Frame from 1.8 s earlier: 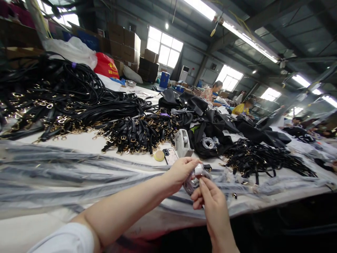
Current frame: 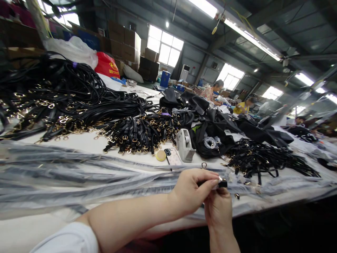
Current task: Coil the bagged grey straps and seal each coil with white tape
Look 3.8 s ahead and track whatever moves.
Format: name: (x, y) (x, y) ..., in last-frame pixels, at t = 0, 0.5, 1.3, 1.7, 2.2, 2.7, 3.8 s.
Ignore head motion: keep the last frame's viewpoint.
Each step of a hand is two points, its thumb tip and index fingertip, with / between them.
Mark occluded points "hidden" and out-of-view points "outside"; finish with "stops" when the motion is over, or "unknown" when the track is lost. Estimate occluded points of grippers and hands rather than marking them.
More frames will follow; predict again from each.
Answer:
coiled bagged grey strap with white band: (215, 184) (221, 189) (220, 182) (222, 180) (203, 206) (221, 187) (211, 143)
left hand: (217, 182)/(221, 182) (228, 202)/(220, 179) (215, 180)/(213, 183) (222, 200)/(227, 193) (202, 159)/(202, 151) (199, 155)/(199, 152) unknown
right hand: (207, 181)/(206, 187) (221, 185)/(214, 191) (217, 185)/(215, 182) (225, 185)/(219, 186) (214, 207)/(206, 204) (229, 181)/(222, 178) (196, 207)/(193, 214)

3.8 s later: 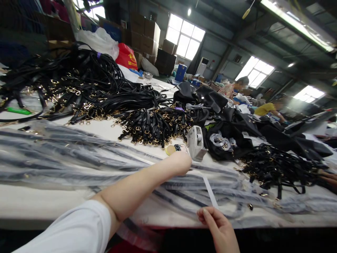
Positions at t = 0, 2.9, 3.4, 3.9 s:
right hand: (204, 211)/(200, 217) outside unknown

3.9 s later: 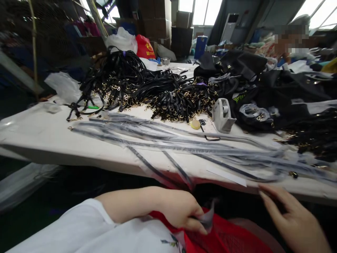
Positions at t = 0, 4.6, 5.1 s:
bagged grey strap with gold clasps: (207, 219) (217, 186) (227, 201)
left hand: (204, 242)/(195, 235) (226, 220)/(207, 195) (234, 211)/(223, 219)

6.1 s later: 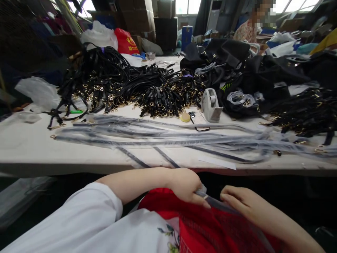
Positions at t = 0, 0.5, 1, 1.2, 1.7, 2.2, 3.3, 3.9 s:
bagged grey strap with gold clasps: (208, 198) (209, 177) (209, 205) (213, 180) (208, 221) (199, 218) stops
left hand: (209, 211)/(193, 199) (208, 155)/(219, 182) (218, 205)/(220, 189) (213, 171)/(212, 163) (215, 207)/(221, 192) (203, 200)/(208, 201) (204, 196)/(207, 200) (205, 198)/(207, 203)
right hand: (222, 197)/(225, 208) (217, 177)/(206, 182) (212, 200)/(212, 201) (210, 186)/(208, 178) (212, 217)/(206, 216) (222, 201)/(218, 192) (217, 169)/(216, 163) (223, 169)/(221, 163)

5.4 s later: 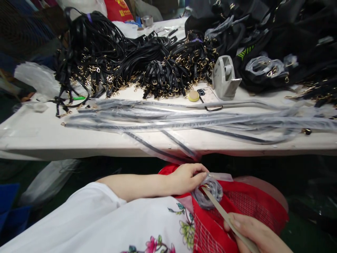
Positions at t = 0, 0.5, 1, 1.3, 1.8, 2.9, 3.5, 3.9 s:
bagged grey strap with gold clasps: (207, 193) (209, 196) (210, 193) (211, 193) (209, 197) (214, 204) (221, 212) (213, 181)
white paper strip: hidden (231, 225) (218, 209) (210, 202) (221, 204) (228, 189) (230, 193) (225, 172)
left hand: (206, 176)/(210, 177) (212, 182)/(217, 181) (211, 178)/(216, 178) (212, 179)/(216, 180) (213, 181)/(217, 181) (221, 191)/(219, 191) (228, 206)/(223, 186) (225, 184)/(225, 177)

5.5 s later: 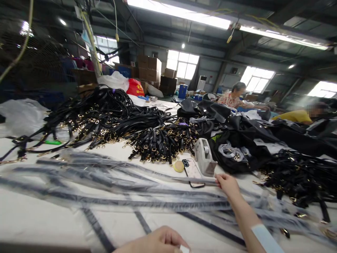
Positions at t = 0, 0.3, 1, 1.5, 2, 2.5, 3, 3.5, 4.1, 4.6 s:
bagged grey strap with gold clasps: hidden (194, 247) (199, 252) outside outside outside (197, 237) outside outside outside
white paper strip: hidden (195, 235) (199, 246) (200, 252) outside (201, 248) (195, 234) outside outside outside
small piece of clear tape: (215, 179) (220, 202) outside outside hidden hidden hidden hidden hidden hidden
right hand: (215, 173)/(216, 179) (223, 201)/(222, 201) outside outside outside outside outside outside outside outside

